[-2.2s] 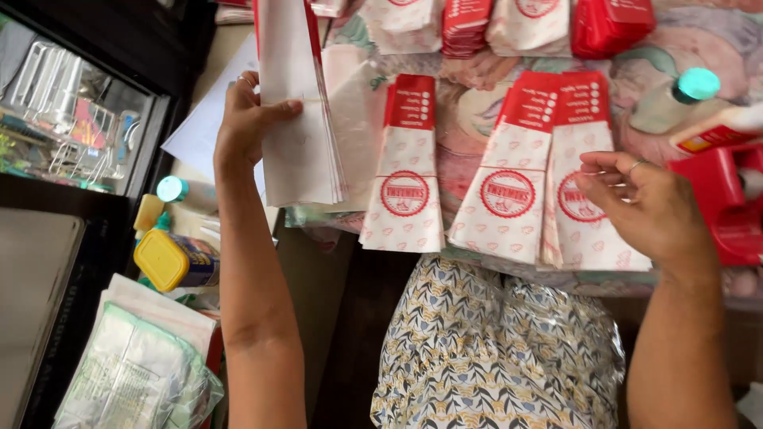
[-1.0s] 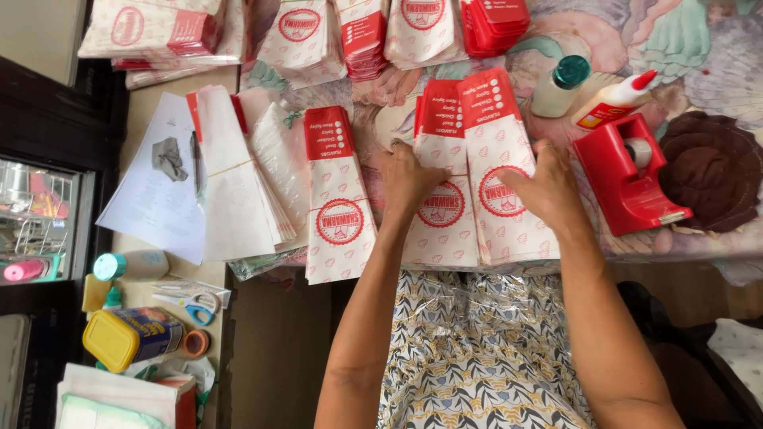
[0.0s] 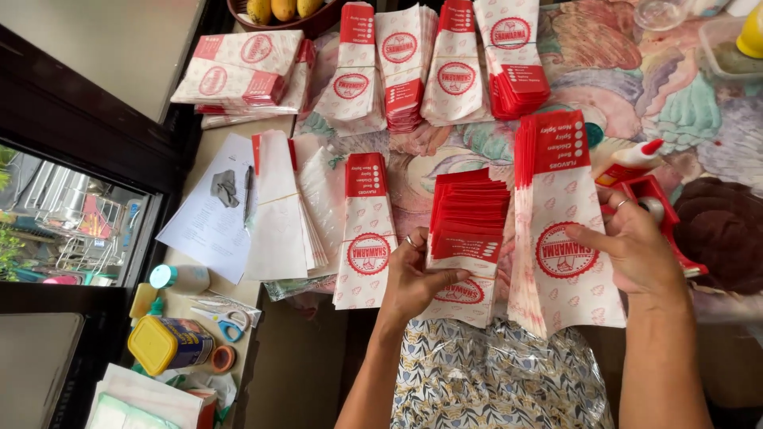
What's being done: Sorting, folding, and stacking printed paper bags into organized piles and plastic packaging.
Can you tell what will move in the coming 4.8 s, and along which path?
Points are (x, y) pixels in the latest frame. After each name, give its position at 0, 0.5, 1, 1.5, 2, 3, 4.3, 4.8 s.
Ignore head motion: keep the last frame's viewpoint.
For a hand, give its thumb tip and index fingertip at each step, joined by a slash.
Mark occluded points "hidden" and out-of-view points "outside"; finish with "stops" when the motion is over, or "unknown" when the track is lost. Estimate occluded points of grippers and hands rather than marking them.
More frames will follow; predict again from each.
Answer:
stack of red and white shawarma bags: (465, 244) (447, 264) (457, 282) (465, 283) (458, 247) (477, 237) (433, 214) (434, 221)
stack of red and white shawarma bags: (563, 220) (647, 253) (590, 244) (544, 229) (559, 229) stops
left hand: (466, 274)/(449, 242) (451, 255)/(445, 240) (445, 268)/(449, 250) (452, 267)/(447, 249) (454, 252)/(457, 223) (502, 282)/(447, 199) (360, 234)/(349, 237) (408, 241)/(395, 232)
right hand: (572, 230)/(585, 191) (653, 272)/(684, 236) (597, 254)/(612, 219) (534, 237)/(554, 194) (468, 277)/(482, 218) (463, 297)/(503, 185) (424, 212)/(435, 197) (481, 211)/(504, 180)

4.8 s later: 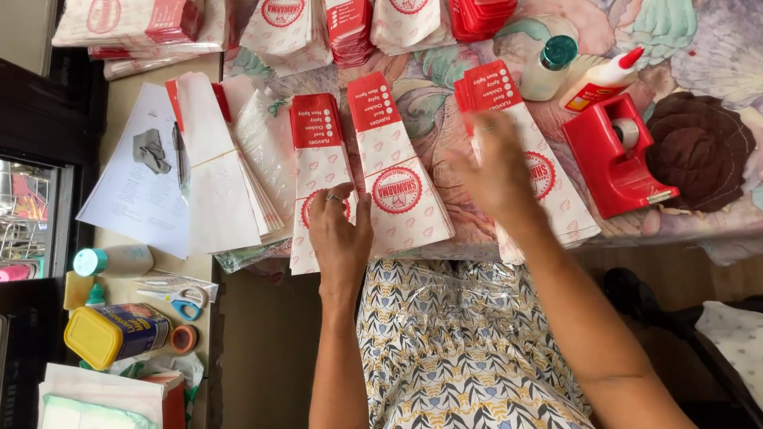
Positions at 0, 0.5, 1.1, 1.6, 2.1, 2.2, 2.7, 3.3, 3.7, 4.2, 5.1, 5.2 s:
stack of red and white shawarma bags: (392, 164) (392, 164) (392, 164) (392, 164) (392, 164) (392, 164) (392, 164) (392, 164) (392, 164) (393, 162) (411, 173) (409, 176)
stack of red and white shawarma bags: (525, 161) (514, 156) (522, 162) (568, 114) (589, 96) (588, 91) (592, 103) (547, 133) (533, 166) stops
left hand: (363, 195)/(348, 185) (474, 178)/(460, 157) (490, 189)/(477, 152) (529, 173)/(518, 96) (567, 161)/(530, 99) (566, 162)/(526, 103) (562, 172)/(519, 103) (549, 146)/(529, 135) (511, 163)/(500, 158) (391, 139)/(361, 122) (407, 119)/(380, 116) (405, 120)/(388, 114)
right hand: (442, 153)/(465, 114) (477, 189)/(550, 115) (516, 157)/(541, 137) (527, 163)/(582, 100) (602, 202)/outside (587, 204)/outside (611, 176)/(735, 30) (576, 143)/(589, 120) (551, 156)/(559, 140) (542, 149)/(554, 145) (411, 173)/(423, 151) (413, 178)/(425, 155)

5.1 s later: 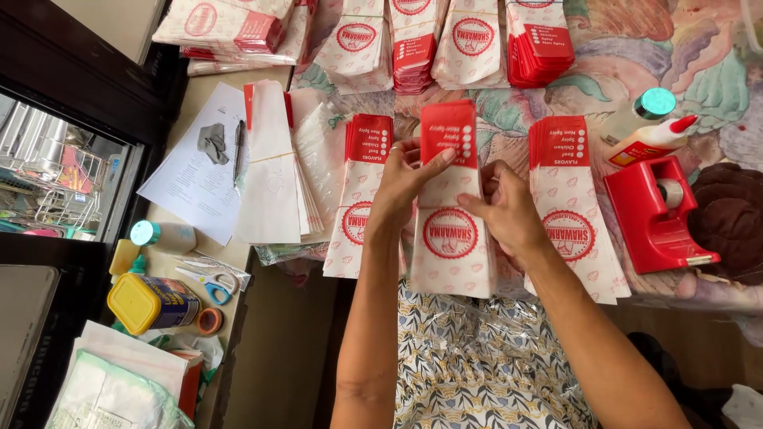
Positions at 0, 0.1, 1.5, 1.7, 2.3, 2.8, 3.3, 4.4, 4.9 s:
stack of red and white shawarma bags: (452, 199) (450, 201) (477, 220) (456, 226) (429, 197) (449, 209) (462, 238) (482, 163) (478, 161)
left hand: (458, 148)/(430, 142) (458, 149)/(438, 141) (454, 215)/(433, 171) (451, 207)/(426, 166) (428, 207)/(430, 189) (426, 202)/(428, 191) (441, 214)/(446, 212) (454, 182)/(447, 179) (469, 197)/(442, 155)
right hand: (452, 199)/(466, 180) (453, 203)/(468, 184) (494, 208)/(502, 167) (487, 218)/(500, 152) (462, 231)/(470, 195) (475, 229)/(487, 218) (477, 238)/(473, 237) (474, 193)/(489, 132) (459, 205)/(462, 168)

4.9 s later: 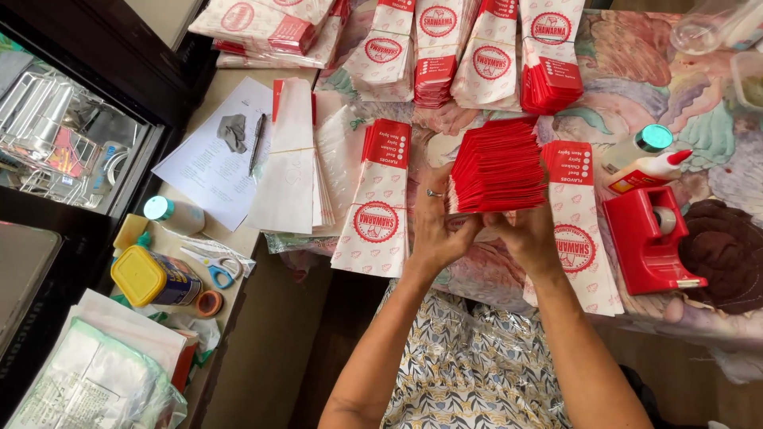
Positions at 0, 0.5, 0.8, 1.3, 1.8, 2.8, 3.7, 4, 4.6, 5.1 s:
stack of red and white shawarma bags: (498, 173) (503, 168) (530, 178) (502, 222) (524, 247) (426, 305) (427, 328) (433, 307) (450, 251) (466, 199)
left hand: (484, 206)/(464, 164) (485, 205)/(464, 187) (496, 216)/(484, 190) (471, 223)/(465, 216) (475, 296)/(472, 280) (416, 320)/(412, 319) (321, 403)/(309, 388) outside (135, 410)/(135, 418) outside/(119, 419)
right hand: (478, 210)/(483, 178) (485, 205)/(488, 180) (522, 196)/(537, 180) (511, 225)/(519, 209) (526, 250)/(529, 233) (453, 310)/(452, 284) (429, 352)/(417, 336) unknown

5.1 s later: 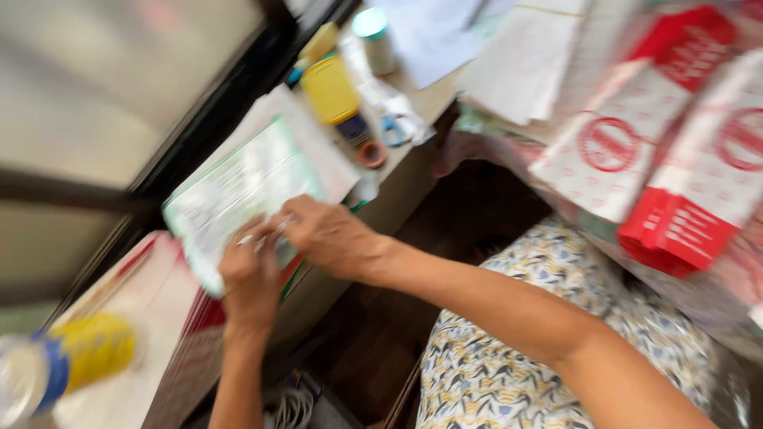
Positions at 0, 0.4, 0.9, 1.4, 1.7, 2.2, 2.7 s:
clear plastic bag: hidden hidden hidden hidden (274, 230) (265, 261) (667, 211)
left hand: (270, 238)/(270, 227) (271, 228)/(258, 215) (267, 221)/(261, 221) (277, 239)/(264, 216) (286, 237)/(261, 218) (270, 219)/(253, 220) (341, 242)/(336, 240)
right hand: (297, 238)/(276, 232) (284, 210)/(291, 235) (275, 228)/(284, 240) (269, 230)/(270, 234) (275, 236)/(282, 232) (307, 310)/(313, 310) outside

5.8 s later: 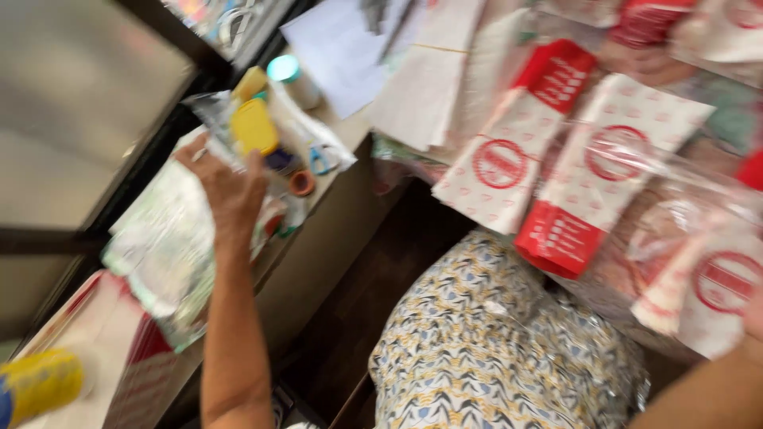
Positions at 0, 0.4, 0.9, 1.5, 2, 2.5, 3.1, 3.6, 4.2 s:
stack of red and white shawarma bags: (602, 173) (602, 173) (602, 173) (602, 173) (586, 184) (587, 174) (574, 167) (582, 159) (647, 190)
clear plastic bag: (668, 209) (676, 232) (642, 190) (617, 187) (536, 157) (478, 145) (507, 165) (497, 159) (497, 159)
crumpled clear plastic wrapper: (217, 123) (254, 109) stops
left hand: (253, 151)/(211, 140) (441, 189)/(426, 181) (624, 216)/(623, 207) (580, 229)/(564, 222) (481, 146)/(484, 160) (406, 163)/(420, 170) (497, 191)/(531, 175) (561, 147)/(564, 140) (673, 188)/(654, 187)
right hand: outside/(760, 233) outside (587, 266)/(641, 223) (661, 234)/(656, 239) (608, 182)/(646, 187) (580, 174)/(624, 177) (577, 170)/(655, 166) (587, 169)/(690, 148) (668, 184)/(730, 145)

